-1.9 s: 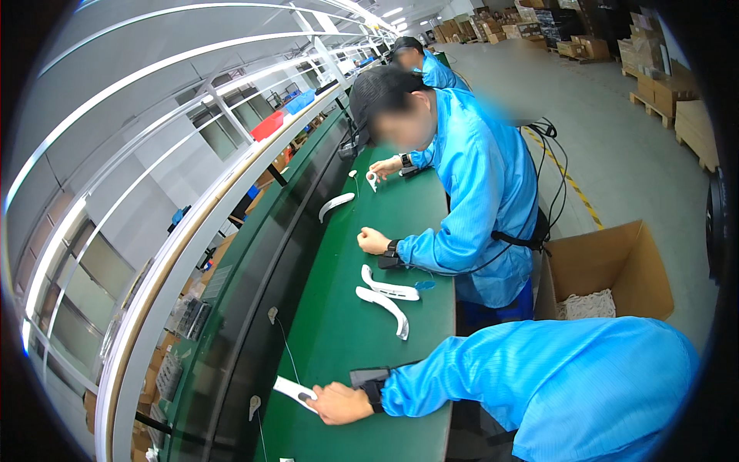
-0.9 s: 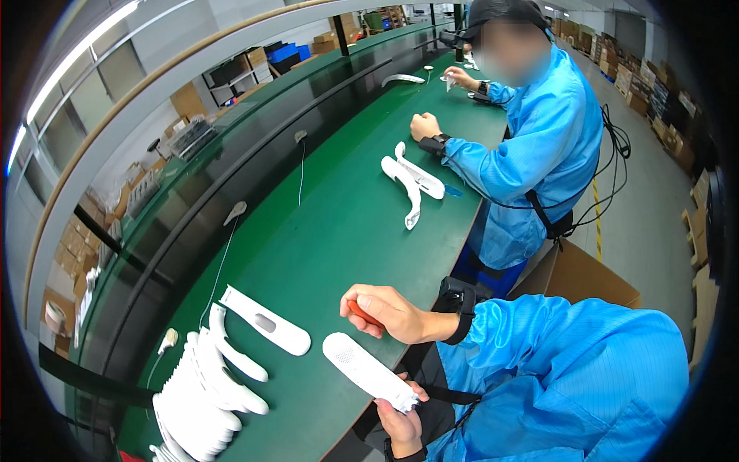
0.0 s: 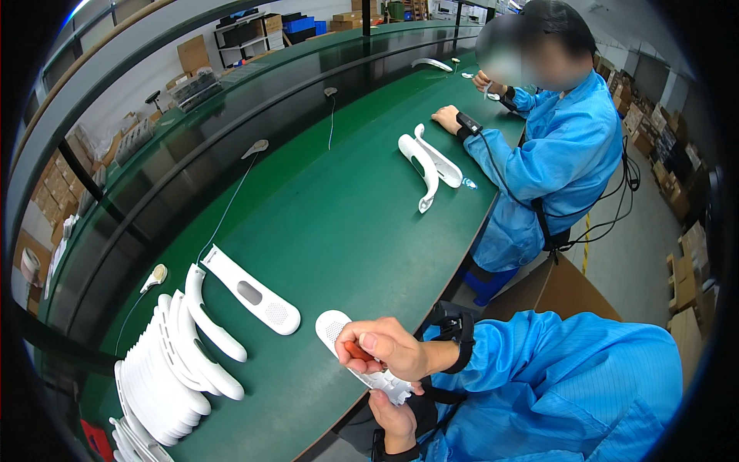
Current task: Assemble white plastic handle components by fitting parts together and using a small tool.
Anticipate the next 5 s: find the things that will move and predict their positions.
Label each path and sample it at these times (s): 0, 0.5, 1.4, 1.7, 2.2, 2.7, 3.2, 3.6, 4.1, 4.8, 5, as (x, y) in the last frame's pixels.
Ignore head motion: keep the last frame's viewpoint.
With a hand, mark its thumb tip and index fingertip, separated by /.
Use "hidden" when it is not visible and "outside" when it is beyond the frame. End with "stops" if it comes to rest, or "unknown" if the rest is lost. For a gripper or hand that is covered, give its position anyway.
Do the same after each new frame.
white curved plastic handle shell: (359, 360) (354, 352) (355, 359) (354, 357) (352, 358) (347, 356) (355, 363) (342, 290) (436, 106) stops
white curved plastic handle shell: (251, 292) (251, 292) (251, 292) (251, 292) (251, 292) (251, 292) (251, 292) (251, 292) (248, 291) (365, 331) (369, 370)
small orange-handled cutters: (359, 351) (373, 375) (380, 348) (381, 348) (381, 351) (373, 360) (407, 343) (397, 300) (408, 296) (426, 290) (414, 315)
left hand: (368, 392)/(393, 369) (365, 392)/(375, 368) (367, 395)/(382, 366) (367, 395)/(376, 368) (372, 397)/(376, 367) (371, 397)/(376, 365) (367, 391)/(395, 365) (334, 410)/(331, 388) (303, 397)/(299, 386) (306, 405)/(274, 387) (344, 413)/(341, 396)
right hand: (361, 336)/(350, 361) (380, 379)/(361, 383) (390, 319)/(363, 337) (391, 320)/(364, 338) (392, 329)/(365, 345) (384, 365)/(363, 369) (395, 363)/(395, 350) (356, 287)/(360, 292) (280, 322)/(272, 282) (386, 263)/(377, 287) (363, 307)/(365, 333)

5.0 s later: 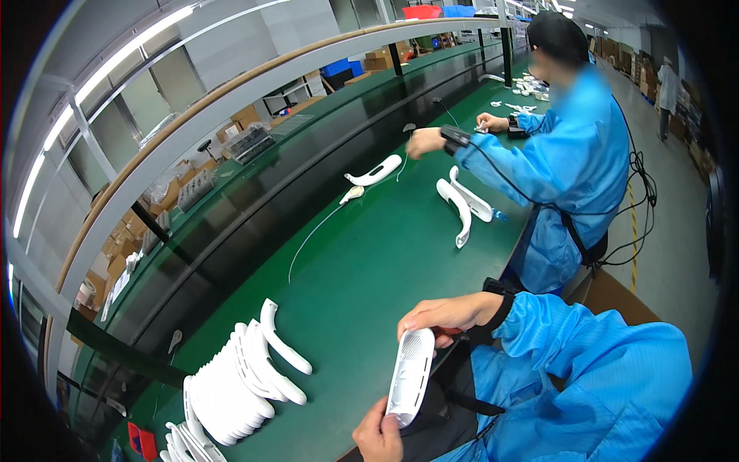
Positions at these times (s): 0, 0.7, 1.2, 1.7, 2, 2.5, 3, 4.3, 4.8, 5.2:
white curved plastic handle shell: (410, 375) (415, 389) (413, 388) (412, 391) (412, 390) (415, 394) (411, 387) stops
small orange-handled cutters: (447, 331) (403, 338) (394, 358) (387, 363) (389, 364) hidden hidden (397, 345) stops
left hand: (388, 413)/(387, 401) (394, 407)/(436, 382) (399, 403)/(441, 382) (400, 403)/(439, 380) (401, 402)/(440, 379) (403, 402)/(442, 380) (407, 400)/(434, 376) stops
right hand: (406, 326)/(408, 347) (399, 325)/(384, 343) (396, 346)/(388, 368) (389, 349)/(381, 372) (391, 356)/(381, 373) (378, 364)/(371, 373) (395, 348)/(384, 356) (396, 346)/(387, 352) (394, 345)/(386, 350) (397, 340)/(387, 345)

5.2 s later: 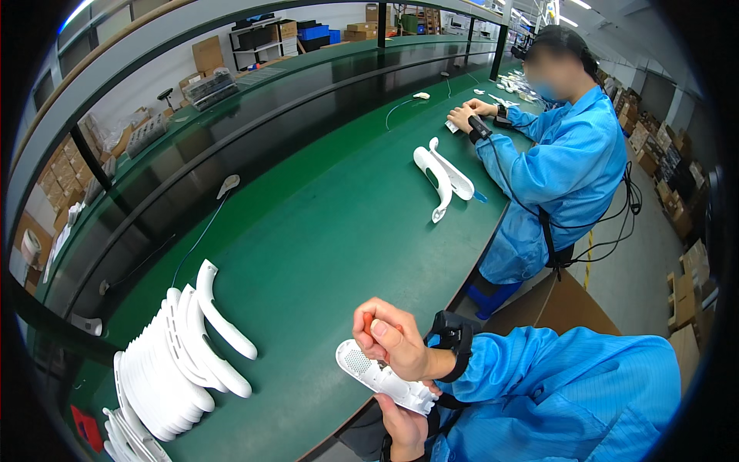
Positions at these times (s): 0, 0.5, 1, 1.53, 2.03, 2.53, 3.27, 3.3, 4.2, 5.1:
white curved plastic handle shell: (385, 378) (386, 377) (385, 377) (379, 373) (368, 365) (365, 363) (365, 366) (365, 365) (366, 360) (360, 358)
small orange-handled cutters: (371, 325) (372, 323) (369, 333) (372, 327) (368, 349) (365, 350) (366, 355) (366, 354) (383, 346) (377, 353)
left hand: (370, 395)/(404, 368) (371, 396)/(407, 370) (373, 396)/(412, 369) (387, 405)/(424, 383) (376, 395)/(403, 374) (374, 395)/(404, 375) (377, 401)/(410, 384) (377, 401)/(410, 384) (369, 401)/(392, 375) (371, 400)/(382, 375)
right hand: (374, 322)/(359, 328) (375, 322)/(361, 327) (366, 335)/(356, 337) (369, 320)/(349, 327) (376, 337)/(354, 354) (372, 343)/(355, 360) (374, 346)/(357, 364) (373, 346)/(357, 365) (390, 344)/(371, 356) (384, 350)/(364, 358)

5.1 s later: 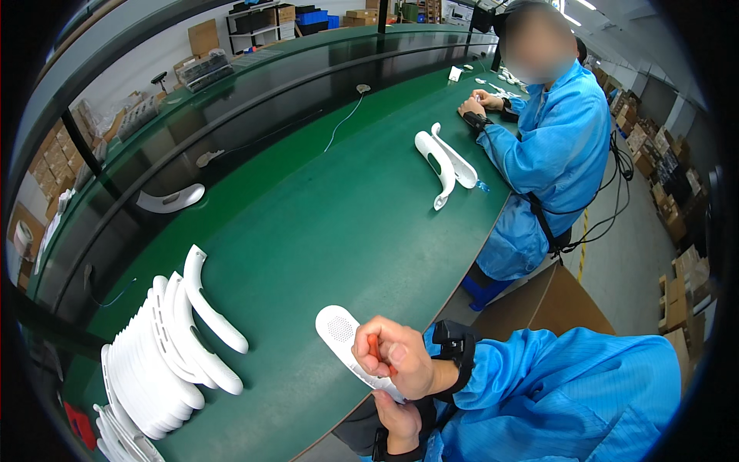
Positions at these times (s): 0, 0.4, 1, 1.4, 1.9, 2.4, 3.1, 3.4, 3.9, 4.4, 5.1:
white curved plastic handle shell: (356, 352) (357, 348) (318, 372) (294, 354) (332, 238) (373, 85) stops
white curved plastic handle shell: (172, 201) (172, 201) (172, 201) (172, 201) (172, 201) (172, 201) (172, 201) (144, 154) hidden (443, 226) hidden
small orange-handled cutters: (376, 349) (367, 381) (421, 355) (380, 393) (378, 253) (329, 145) hidden hidden hidden (435, 229) hidden
left hand: (366, 395)/(377, 369) (373, 394)/(381, 365) (354, 419)/(368, 385) (295, 399)/(316, 375) (284, 427)/(280, 419) (272, 430)/(272, 429) (278, 436)/(272, 432) (273, 434)/(269, 431) (278, 427)/(277, 426) (256, 444)/(252, 434) (352, 395)/(318, 375)
right hand: (385, 346)/(362, 354) (375, 398)/(356, 385) (415, 385)/(405, 365) (381, 419)/(356, 410) (359, 256)/(356, 258) (325, 152)/(325, 147) (306, 134)/(306, 121) (302, 141)/(302, 129) (306, 108)/(316, 111) (394, 184)/(392, 209) (352, 296)/(379, 317)

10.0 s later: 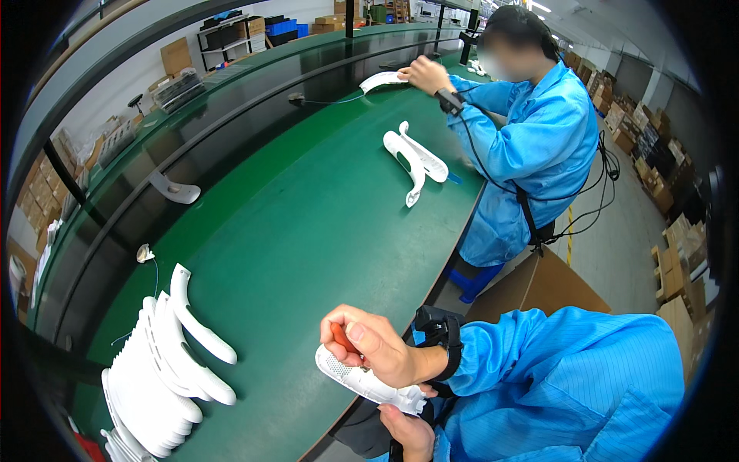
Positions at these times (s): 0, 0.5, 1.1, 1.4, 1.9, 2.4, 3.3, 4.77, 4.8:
white curved plastic handle shell: (369, 381) (369, 382) (365, 380) (364, 381) (362, 380) (367, 394) (366, 390) (340, 394) (341, 393)
small orange-handled cutters: (344, 338) (346, 338) (348, 340) (343, 341) (345, 363) (324, 367) (323, 377) (335, 254) (338, 250)
left hand: (376, 408)/(413, 384) (377, 410)/(411, 385) (375, 409)/(410, 385) (376, 408)/(408, 389) (378, 409)/(397, 393) (355, 413)/(388, 391) (360, 413)/(392, 394) (346, 422)/(359, 399) (346, 421)/(361, 399)
right hand: (348, 326)/(328, 341) (351, 327)/(332, 340) (352, 325)/(331, 338) (347, 330)/(329, 342) (350, 371)/(333, 366) (332, 358)/(314, 373) (333, 380)/(319, 387) (319, 263)/(313, 264) (322, 260)/(315, 262)

